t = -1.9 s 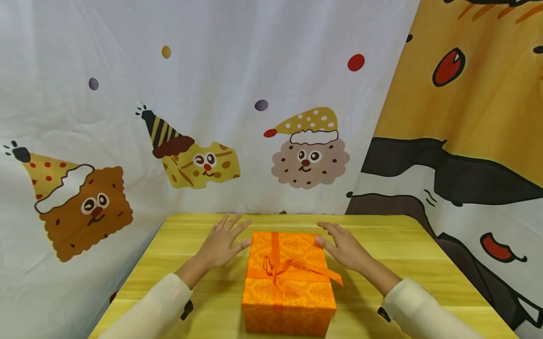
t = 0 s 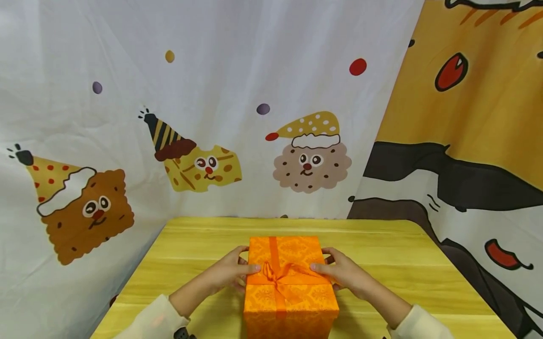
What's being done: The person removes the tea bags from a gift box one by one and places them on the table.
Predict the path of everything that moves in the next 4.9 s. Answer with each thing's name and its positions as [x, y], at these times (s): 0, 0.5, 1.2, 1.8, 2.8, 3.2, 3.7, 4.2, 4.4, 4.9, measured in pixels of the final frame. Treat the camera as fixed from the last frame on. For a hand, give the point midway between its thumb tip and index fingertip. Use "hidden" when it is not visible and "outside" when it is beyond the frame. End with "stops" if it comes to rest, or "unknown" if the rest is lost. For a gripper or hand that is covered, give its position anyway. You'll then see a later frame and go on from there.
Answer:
orange gift box lid with ribbon bow: [288, 274] [288, 274] [289, 269] [289, 256] [253, 255] [237, 256] [221, 258] [212, 255] [206, 254] [192, 258]
left hand: [256, 256] [257, 263] [257, 258] [255, 246] [219, 241] [204, 242] [186, 243] [176, 240] [171, 240] [156, 244]
right hand: [317, 258] [317, 261] [318, 258] [318, 244] [285, 243] [268, 247] [256, 252] [248, 249] [241, 250] [225, 254]

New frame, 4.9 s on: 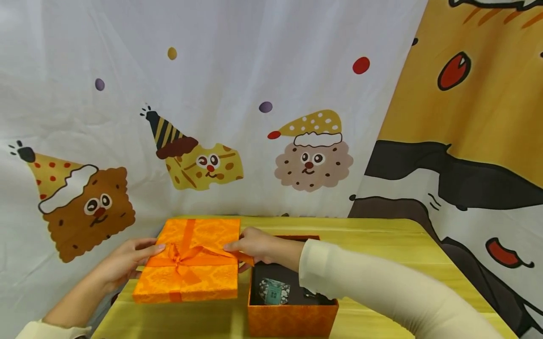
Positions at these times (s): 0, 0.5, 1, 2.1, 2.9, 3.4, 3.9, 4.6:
orange gift box lid with ribbon bow: [194, 256] [187, 258] [184, 261] [188, 271] [191, 277] [193, 280] stops
left hand: [158, 242] [152, 245] [152, 249] [161, 262] [166, 267] stops
right hand: [228, 252] [219, 251] [216, 253] [217, 265] [214, 264] [211, 266] stops

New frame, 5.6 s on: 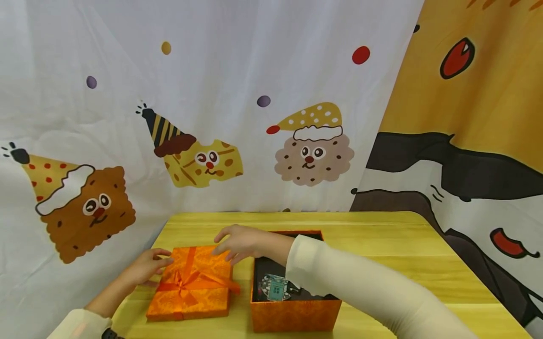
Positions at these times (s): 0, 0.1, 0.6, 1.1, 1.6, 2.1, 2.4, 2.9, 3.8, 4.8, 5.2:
left hand: [172, 257] [173, 255] [186, 247] [201, 241] [212, 237] [223, 235] [233, 232] [248, 233] [264, 249] stops
right hand: [213, 250] [215, 247] [240, 230] [265, 224] [278, 224] [289, 223] [296, 225] [303, 231] [304, 240] [295, 247] [286, 254]

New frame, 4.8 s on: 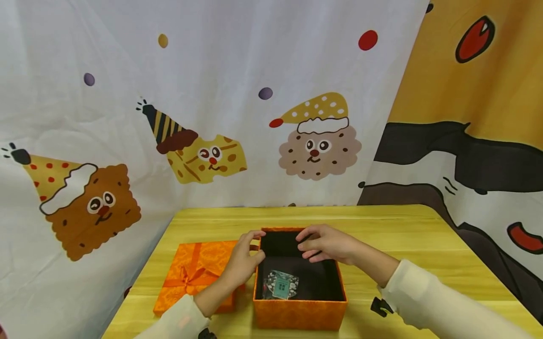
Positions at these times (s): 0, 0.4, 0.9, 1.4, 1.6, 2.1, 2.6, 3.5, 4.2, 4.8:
teal and black patterned tea bag: [282, 285] [282, 285] [282, 285] [282, 285] [279, 288] [279, 289] [277, 290] [274, 287] [291, 262] [327, 235]
right hand: [299, 244] [290, 251] [280, 261] [279, 269] [279, 270] [279, 283] [280, 290] [278, 290] [293, 256] [333, 228]

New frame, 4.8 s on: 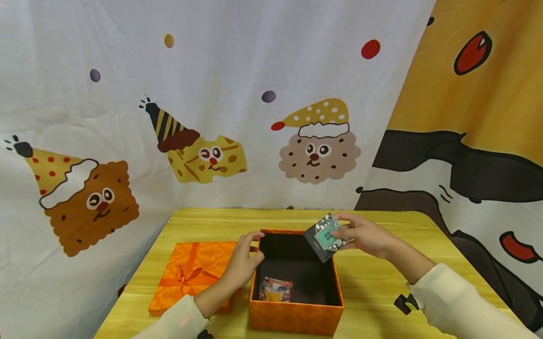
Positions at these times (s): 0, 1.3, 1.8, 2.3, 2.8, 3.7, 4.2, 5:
teal and black patterned tea bag: [327, 237] [354, 255] [353, 257] stops
right hand: [332, 231] [364, 250] [363, 256] [364, 255] [353, 241] [317, 243] [298, 255] [283, 273]

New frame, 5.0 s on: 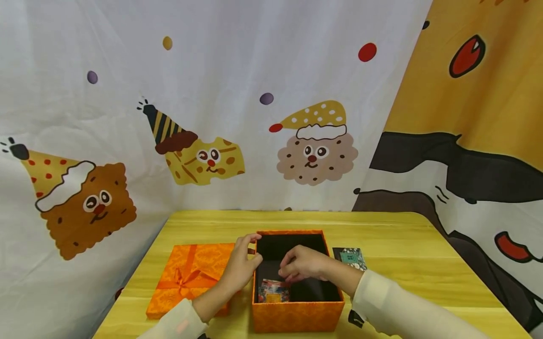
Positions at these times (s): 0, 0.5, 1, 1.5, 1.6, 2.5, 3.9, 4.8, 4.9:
colorful tea bag with orange label: [274, 293] [274, 293] [273, 292] [275, 296] [276, 297] [278, 291] [278, 289] [288, 277] [289, 274]
right hand: [281, 274] [279, 281] [281, 280] [283, 303] [282, 304] [281, 292] [279, 297] [284, 274] [286, 271]

